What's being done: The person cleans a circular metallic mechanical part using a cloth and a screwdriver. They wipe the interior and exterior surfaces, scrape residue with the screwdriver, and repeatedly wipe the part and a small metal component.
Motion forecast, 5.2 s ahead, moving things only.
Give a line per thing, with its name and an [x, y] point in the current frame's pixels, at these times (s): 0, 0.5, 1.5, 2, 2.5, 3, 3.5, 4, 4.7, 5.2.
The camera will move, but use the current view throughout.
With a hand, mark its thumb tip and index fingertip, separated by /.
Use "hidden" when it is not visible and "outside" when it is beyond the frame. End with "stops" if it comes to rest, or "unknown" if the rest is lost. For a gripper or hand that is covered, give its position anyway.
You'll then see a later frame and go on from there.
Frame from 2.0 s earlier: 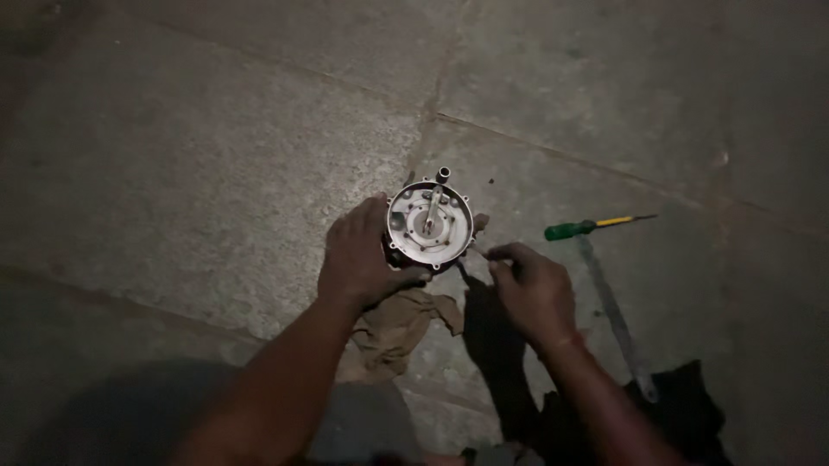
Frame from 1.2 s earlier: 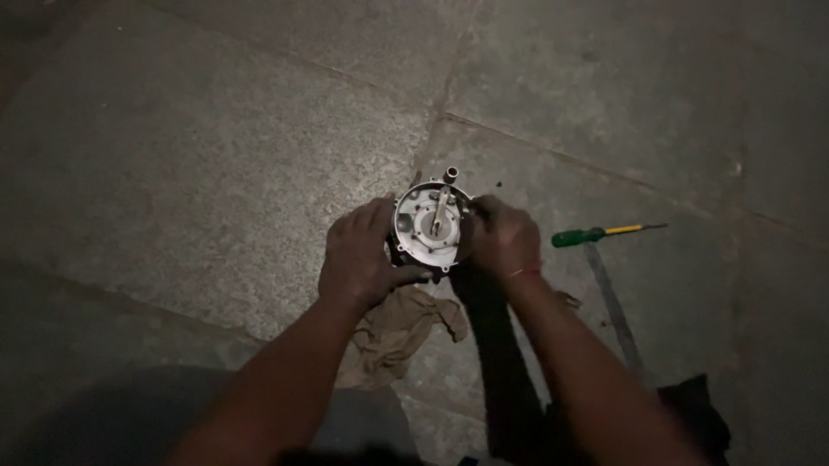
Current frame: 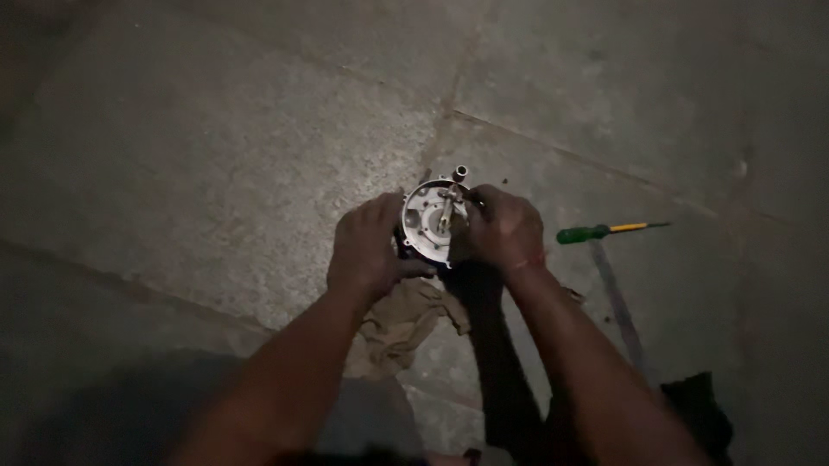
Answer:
small black-handled brush: [473, 198] hidden hidden [477, 215] hidden hidden hidden [488, 306] [543, 281] [534, 267]
left hand: [430, 274]/[400, 192] [428, 278]/[398, 196] [427, 278]/[397, 195] [427, 276]/[397, 194] [427, 275]/[396, 199] [427, 273]/[400, 205] [425, 269]/[393, 197] [430, 280]/[408, 213] [402, 232]/[378, 193] [477, 294]/[470, 262]
right hand: [469, 210]/[473, 200] [463, 224]/[469, 213] [464, 219]/[470, 214] [477, 214]/[484, 210] [470, 230]/[479, 229] [462, 219]/[474, 220] [466, 230]/[479, 225] [500, 317]/[511, 306] [523, 275]/[543, 278] [533, 259]/[522, 264]

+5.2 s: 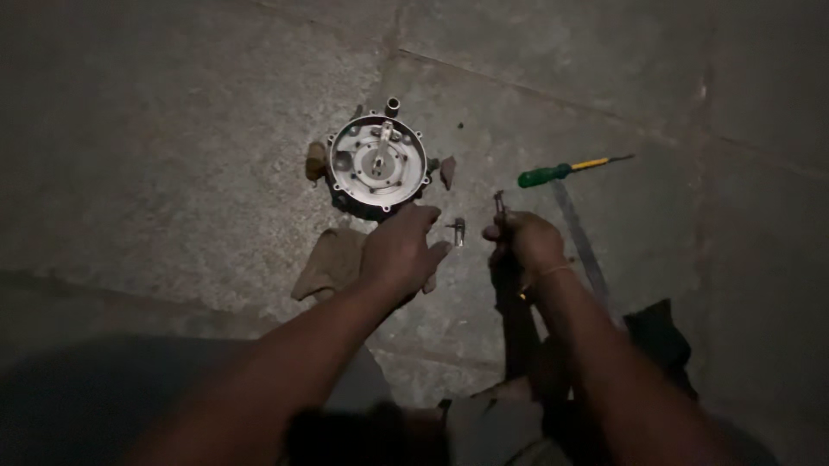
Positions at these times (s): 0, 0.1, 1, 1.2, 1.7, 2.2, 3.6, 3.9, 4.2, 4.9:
flat metal hacksaw blade: [587, 259] [587, 259] [587, 259] [587, 259] [587, 259] [587, 259] [564, 237] [563, 248] stops
small black-handled brush: [503, 214] [491, 215] [498, 211] [480, 219] [480, 220] [480, 220] [491, 227] [488, 232] [477, 203] [459, 217]
small metal lever: [459, 232] [459, 232] [447, 229] [448, 231] [454, 226] [451, 227] [441, 219] stops
left hand: [444, 249]/[434, 215] [447, 245]/[443, 215] [446, 245]/[441, 232] [447, 241]/[444, 232] [453, 239]/[452, 229] [448, 232]/[450, 226] [433, 226]/[426, 224] stops
right hand: [501, 206]/[491, 212] [493, 209]/[481, 213] [498, 213]/[505, 205] [469, 218]/[477, 212] [466, 213]/[466, 218] [476, 200]/[482, 200] [553, 216]/[571, 205] [498, 238]/[503, 221] [480, 212]/[482, 204] [457, 223]/[463, 217]

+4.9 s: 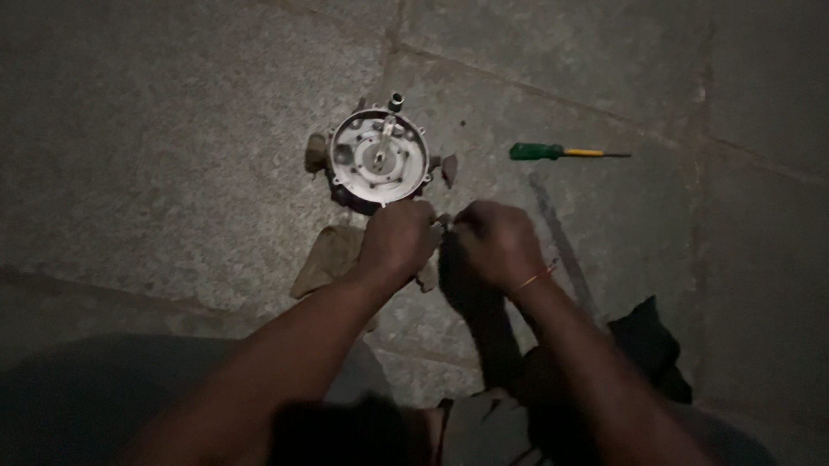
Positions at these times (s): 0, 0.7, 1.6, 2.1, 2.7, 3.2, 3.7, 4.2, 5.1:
flat metal hacksaw blade: [563, 250] [563, 250] [563, 250] [563, 250] [571, 254] [580, 197] [497, 198] [484, 195] [469, 196]
small black-handled brush: [464, 223] [476, 219] [555, 208] [547, 207] stops
small metal lever: [439, 220] [443, 220] [437, 216] [449, 211] [444, 192] [442, 185] [440, 179] [442, 190] hidden
left hand: [436, 225]/[425, 227] [433, 232]/[425, 229] [426, 219]/[424, 204] [457, 217]/[452, 206] [441, 189]/[446, 206] [446, 188]/[447, 205] [446, 203]/[448, 211] [437, 197]/[443, 205] [432, 187]/[442, 195]
right hand: [461, 228]/[466, 221] [481, 211]/[486, 203] [555, 209]/[562, 201] [492, 225]/[501, 213] [561, 238]/[579, 230] [571, 189]/[580, 177] [485, 205]/[492, 183] [470, 204]/[472, 176] [466, 201]/[463, 172]

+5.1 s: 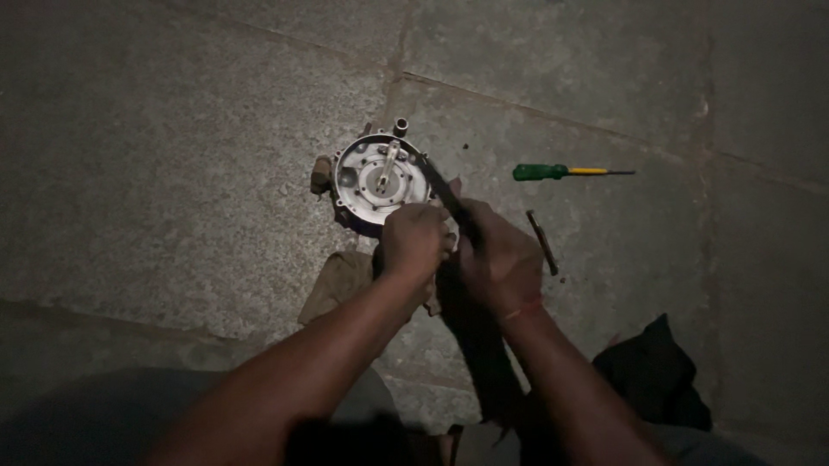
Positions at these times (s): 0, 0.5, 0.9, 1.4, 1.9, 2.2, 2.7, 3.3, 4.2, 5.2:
flat metal hacksaw blade: [470, 229] [471, 227] [477, 228] [474, 225] [522, 201] [508, 201] [524, 193] [499, 222] [492, 223] [523, 256]
small metal lever: hidden hidden hidden hidden [463, 215] [472, 212] [463, 205] [448, 194] [449, 198] [444, 239]
brown cloth rag: [342, 283] [342, 283] [342, 283] [342, 283] [342, 283] [342, 283] [342, 283] [342, 283] [342, 283] [368, 292]
left hand: [436, 212]/[447, 220] [436, 214]/[447, 224] [438, 210]/[446, 223] [438, 209]/[445, 225] [460, 212]/[462, 224] [472, 211]/[472, 218] [462, 211]/[462, 229] [453, 199]/[451, 213] [446, 200]/[456, 215] [442, 251]/[425, 244]
right hand: [470, 229]/[466, 200] [470, 229]/[467, 198] [469, 232]/[469, 198] [470, 224]/[471, 195] [498, 208]/[504, 197] [487, 210]/[485, 202] [520, 180]/[512, 175] [479, 211]/[474, 198] [483, 206]/[484, 203] [485, 211]/[488, 214]

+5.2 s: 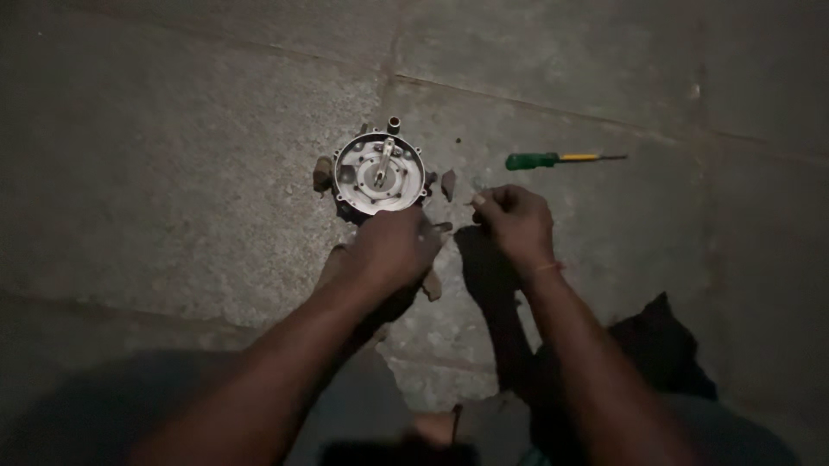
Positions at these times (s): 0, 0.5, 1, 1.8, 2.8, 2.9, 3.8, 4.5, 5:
flat metal hacksaw blade: [516, 240] [532, 255] stops
thin metal pin: [469, 203] [432, 210] hidden hidden hidden hidden [437, 224] [463, 226] [469, 225]
brown cloth rag: [369, 278] [402, 277] [409, 268] [412, 254] [409, 258] [407, 259] [413, 299] [433, 289] [433, 289]
left hand: [439, 238]/[423, 233] [418, 216]/[414, 220] [429, 193]/[431, 203] [437, 184]/[431, 185] [433, 180]/[432, 185] [424, 193]/[423, 193] [431, 240]/[428, 229] [437, 240]/[426, 220] [436, 235]/[424, 231]
right hand: [478, 199]/[483, 202] [446, 208]/[441, 219] [441, 200]/[434, 206] [442, 189]/[439, 197] [445, 190]/[446, 203] [444, 191]/[444, 200] [437, 225]/[433, 233] [473, 217]/[477, 219] [470, 223]/[482, 223]

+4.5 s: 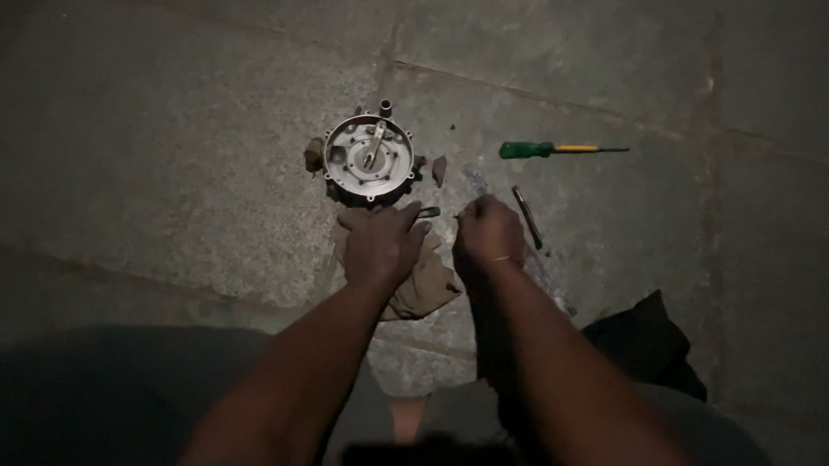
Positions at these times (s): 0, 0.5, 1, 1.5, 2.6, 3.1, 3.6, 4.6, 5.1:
green and yellow screwdriver: [557, 149] [557, 149] [557, 149] [557, 149] [557, 149] [557, 149] [560, 144] [538, 190] [528, 197]
flat metal hacksaw blade: [527, 252] [527, 252] [527, 252] [518, 200] [583, 224] [570, 225] stops
left hand: [426, 227]/[418, 208] [425, 223]/[415, 219] [428, 229]/[420, 223] [423, 230]/[418, 226] [419, 219]/[420, 210] [416, 217]/[423, 209] [420, 226]/[419, 215] [426, 224]/[422, 217] [427, 224]/[420, 222]
right hand: [465, 207]/[471, 211] [463, 214]/[476, 215] [497, 214]/[514, 209] [523, 188]/[539, 175] [571, 197]/[602, 183] [517, 183]/[526, 178] [565, 146]/[575, 138] [466, 199]/[483, 193] [462, 204]/[479, 200]

